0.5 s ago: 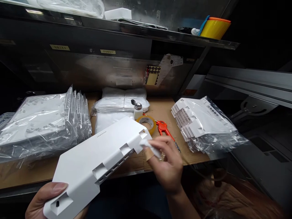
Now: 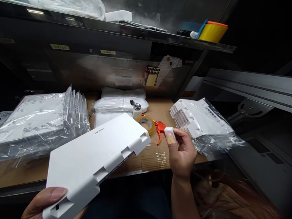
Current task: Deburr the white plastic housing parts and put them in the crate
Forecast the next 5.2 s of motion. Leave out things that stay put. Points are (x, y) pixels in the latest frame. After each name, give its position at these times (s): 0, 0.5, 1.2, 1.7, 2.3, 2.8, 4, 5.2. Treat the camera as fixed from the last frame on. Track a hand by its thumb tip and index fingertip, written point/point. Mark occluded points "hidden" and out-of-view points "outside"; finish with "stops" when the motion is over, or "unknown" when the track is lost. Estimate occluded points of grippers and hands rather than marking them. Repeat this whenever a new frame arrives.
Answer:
white plastic housing: hidden hidden (117, 149) (114, 151) (114, 144) (120, 156) (125, 156) (97, 153)
small white wiping cloth: (169, 132) (162, 139) (154, 151) (135, 154) (171, 136) (168, 136) (169, 145) (162, 143)
right hand: (167, 135)/(167, 131) (159, 143)/(163, 136) (152, 154)/(152, 151) (131, 155)/(128, 153) (167, 137)/(165, 133) (168, 137)/(164, 134) (170, 142)/(165, 142) (161, 147)/(158, 142)

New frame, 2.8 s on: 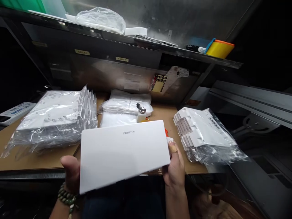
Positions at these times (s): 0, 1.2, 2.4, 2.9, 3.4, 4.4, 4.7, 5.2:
white plastic housing: (124, 153) (129, 154) (104, 148) (102, 154) (106, 158) (115, 169) (112, 157) (131, 171)
small white wiping cloth: (170, 141) (171, 149) (164, 147) (157, 146) (155, 127) (115, 133) (153, 121) (147, 130)
left hand: (73, 150)/(107, 141) (102, 139)/(119, 132) (72, 139)/(90, 129) (61, 143)/(83, 130) unknown
right hand: (171, 142)/(166, 139) (172, 146)/(167, 146) (163, 150)/(160, 145) (160, 148)/(156, 144) (156, 130)/(154, 125) (119, 137)/(110, 129) (149, 120)/(154, 117) (161, 157)/(152, 157)

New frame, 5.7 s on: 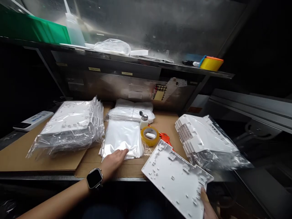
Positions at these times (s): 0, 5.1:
right hand: (199, 187)/(183, 178) outside

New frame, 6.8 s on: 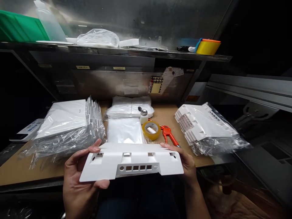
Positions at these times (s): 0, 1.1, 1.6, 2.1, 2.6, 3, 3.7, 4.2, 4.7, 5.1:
white plastic housing: (132, 162) (129, 150) (127, 154) (126, 158) (122, 160) (129, 158) (110, 157) (128, 144) (129, 142) (126, 147)
left hand: (107, 175)/(88, 151) (88, 169)/(85, 176) (78, 184)/(103, 155) (78, 183)/(93, 162) (113, 163)/(113, 160) (113, 167)/(115, 165) (98, 171)/(105, 165) (94, 145)/(86, 132) (89, 142)/(100, 130) (98, 147)/(101, 136)
right hand: (168, 157)/(167, 147) (171, 156)/(176, 140) (172, 167)/(166, 156) (171, 169)/(165, 157) (165, 159)/(160, 151) (162, 155)/(157, 147) (148, 124)/(147, 127) (157, 132)/(155, 126) (155, 136)/(155, 128) (153, 138)/(152, 130)

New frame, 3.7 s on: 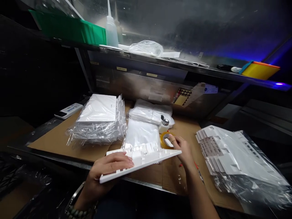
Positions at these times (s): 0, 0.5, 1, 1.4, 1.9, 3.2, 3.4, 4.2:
white plastic housing: (139, 161) (152, 151) (153, 150) (148, 153) (142, 150) (135, 152) (128, 147) (132, 149)
small white wiping cloth: (168, 142) hidden hidden hidden hidden (168, 123) (169, 120) (162, 137)
left hand: (127, 171)/(134, 167) (123, 142)/(117, 127) (120, 138)/(129, 129) (125, 145)/(127, 134) (125, 146)/(129, 141) (121, 165)/(124, 154) (119, 163)/(118, 152) (123, 166)/(124, 156)
right hand: (171, 135)/(168, 138) (184, 149)/(179, 140) (181, 152)/(179, 142) (179, 153)/(175, 143) (168, 137)/(168, 138) (168, 125)/(166, 124) (169, 120)/(168, 116) (158, 138)/(159, 133)

